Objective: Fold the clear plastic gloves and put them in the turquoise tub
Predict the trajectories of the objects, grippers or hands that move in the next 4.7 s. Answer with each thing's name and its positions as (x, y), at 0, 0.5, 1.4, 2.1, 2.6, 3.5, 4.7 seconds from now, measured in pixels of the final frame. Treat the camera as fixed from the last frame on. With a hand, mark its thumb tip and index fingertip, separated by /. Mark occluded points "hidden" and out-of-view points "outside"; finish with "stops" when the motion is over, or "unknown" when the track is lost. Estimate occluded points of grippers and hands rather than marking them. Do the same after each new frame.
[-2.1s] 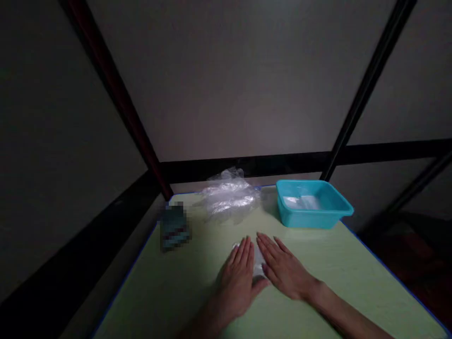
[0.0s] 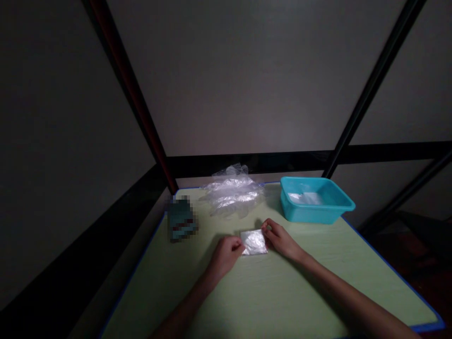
clear plastic glove: (254, 242) (251, 242) (251, 246) (251, 242) (260, 244) (311, 188) (299, 200)
left hand: (244, 247)/(245, 252) (242, 244)/(238, 223) (255, 267)/(254, 238) (247, 264)/(250, 236) (253, 240)/(250, 250) (291, 202)/(287, 204) (286, 204)/(282, 210)
right hand: (263, 227)/(263, 233) (255, 270)/(249, 238) unknown

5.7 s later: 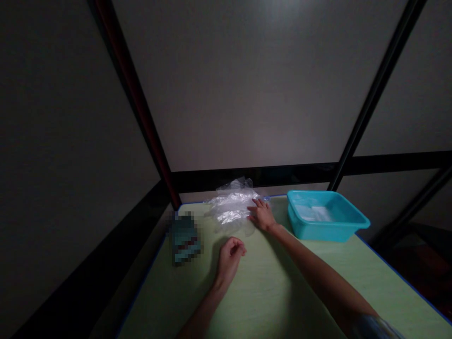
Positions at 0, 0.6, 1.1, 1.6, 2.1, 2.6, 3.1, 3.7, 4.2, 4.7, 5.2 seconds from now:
clear plastic glove: (239, 207) (236, 205) (257, 248) (259, 264) (256, 267) (260, 274) (270, 287) (263, 293) stops
left hand: (245, 246)/(244, 249) (242, 243)/(241, 246) (232, 237)/(227, 228) (250, 258)/(235, 227) (241, 267)/(240, 240) (229, 256)/(234, 242) (279, 301)/(290, 277) outside/(295, 331) outside/(304, 323) outside/(308, 338) outside
right hand: (250, 217)/(248, 208) (252, 203)/(253, 210) (280, 237)/(275, 247) (282, 268)/(283, 273) (281, 275)/(286, 278) (298, 274)/(302, 278) (298, 262)/(301, 269) (298, 285)/(284, 262) (291, 290)/(285, 273) (298, 289)/(279, 257) (302, 299)/(282, 268)

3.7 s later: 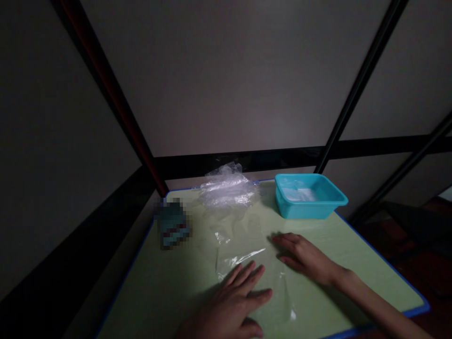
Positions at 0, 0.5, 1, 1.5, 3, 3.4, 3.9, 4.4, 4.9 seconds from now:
clear plastic glove: (250, 266) (250, 267) (250, 267) (252, 268) (253, 269) (254, 269) (256, 269) (260, 276) (268, 283)
left hand: outside/(277, 294) (276, 335)/(285, 288) outside/(288, 300) outside/(290, 304) outside/(289, 311) unknown
right hand: (281, 258)/(270, 239) (275, 262)/(271, 248) (281, 261)/(266, 235) (284, 269)/(268, 244) (283, 263)/(276, 246) (289, 274)/(276, 245) (281, 237)/(281, 231) (252, 259)/(239, 240) (272, 241)/(264, 236)

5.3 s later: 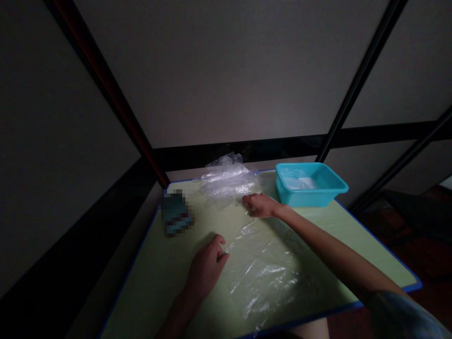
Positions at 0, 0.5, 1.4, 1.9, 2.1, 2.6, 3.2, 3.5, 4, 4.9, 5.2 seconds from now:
clear plastic glove: (265, 264) (248, 244) (246, 216) (255, 239) (256, 238) (258, 241) (256, 239) (258, 242) (267, 243) (261, 246) (260, 247)
left hand: (224, 255)/(226, 248) (215, 230)/(217, 233) (226, 249)/(230, 255) (232, 276)/(237, 269) (238, 265)/(240, 237) (240, 271)/(239, 236) (246, 243)/(245, 223) (252, 245)/(243, 223) (253, 243)/(246, 219) (252, 263)/(253, 234) (255, 230)/(250, 212)
right hand: (251, 214)/(243, 206) (249, 195)/(248, 192) (293, 230)/(292, 235) (317, 261)/(297, 260) (281, 250)/(263, 241) (284, 246)/(301, 256) (243, 239)/(239, 220) unknown

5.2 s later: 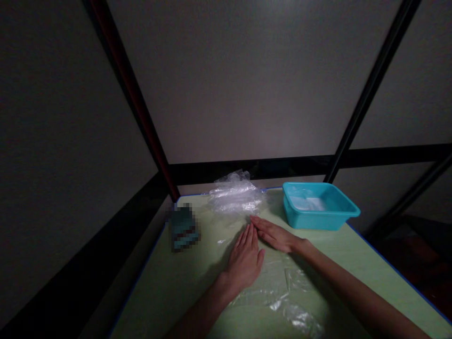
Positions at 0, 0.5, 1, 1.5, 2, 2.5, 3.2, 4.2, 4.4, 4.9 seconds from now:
clear plastic glove: (267, 271) (258, 267) (259, 270) (260, 274) (262, 276) (260, 278) (260, 276) (262, 274) (263, 269) (267, 271)
left hand: (262, 251)/(257, 231) (229, 260)/(226, 239) (224, 254)/(222, 235) (221, 249)/(224, 233) (224, 249)/(233, 244) (222, 257)/(231, 249) (227, 252)/(229, 231) (241, 263)/(243, 240) (242, 262)/(246, 237) (254, 273)/(260, 248)
right hand: (258, 234)/(249, 221) (259, 235)/(251, 220) (254, 216)/(254, 214) (268, 226)/(267, 223) (278, 245)/(272, 249) (257, 261)/(245, 240) (258, 268)/(250, 237) (281, 274)/(270, 242) (309, 311)/(293, 290) (315, 310)/(317, 321)

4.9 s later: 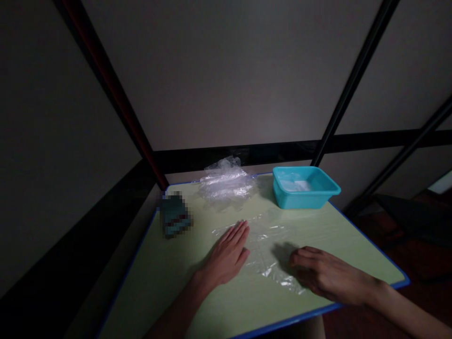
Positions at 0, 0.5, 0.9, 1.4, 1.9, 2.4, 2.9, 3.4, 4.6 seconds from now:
clear plastic glove: (258, 249) (259, 249) (255, 248) (254, 246) (254, 246) (252, 257) (252, 260) (256, 262) (257, 262)
left hand: (246, 251)/(251, 229) (242, 251)/(252, 246) (247, 257)/(255, 255) (254, 275)/(266, 283) (243, 262)/(252, 262) (256, 283)/(263, 277) (276, 308)/(289, 282) (227, 233)/(232, 224) (238, 233)/(251, 238)
right hand: (300, 275)/(301, 284) (301, 289)/(299, 290) (278, 245)/(275, 250) (262, 237)/(262, 238) (275, 224)/(262, 217) (253, 223)/(240, 218) (246, 227)/(229, 225) (268, 221)/(255, 213) (293, 296)/(295, 301)

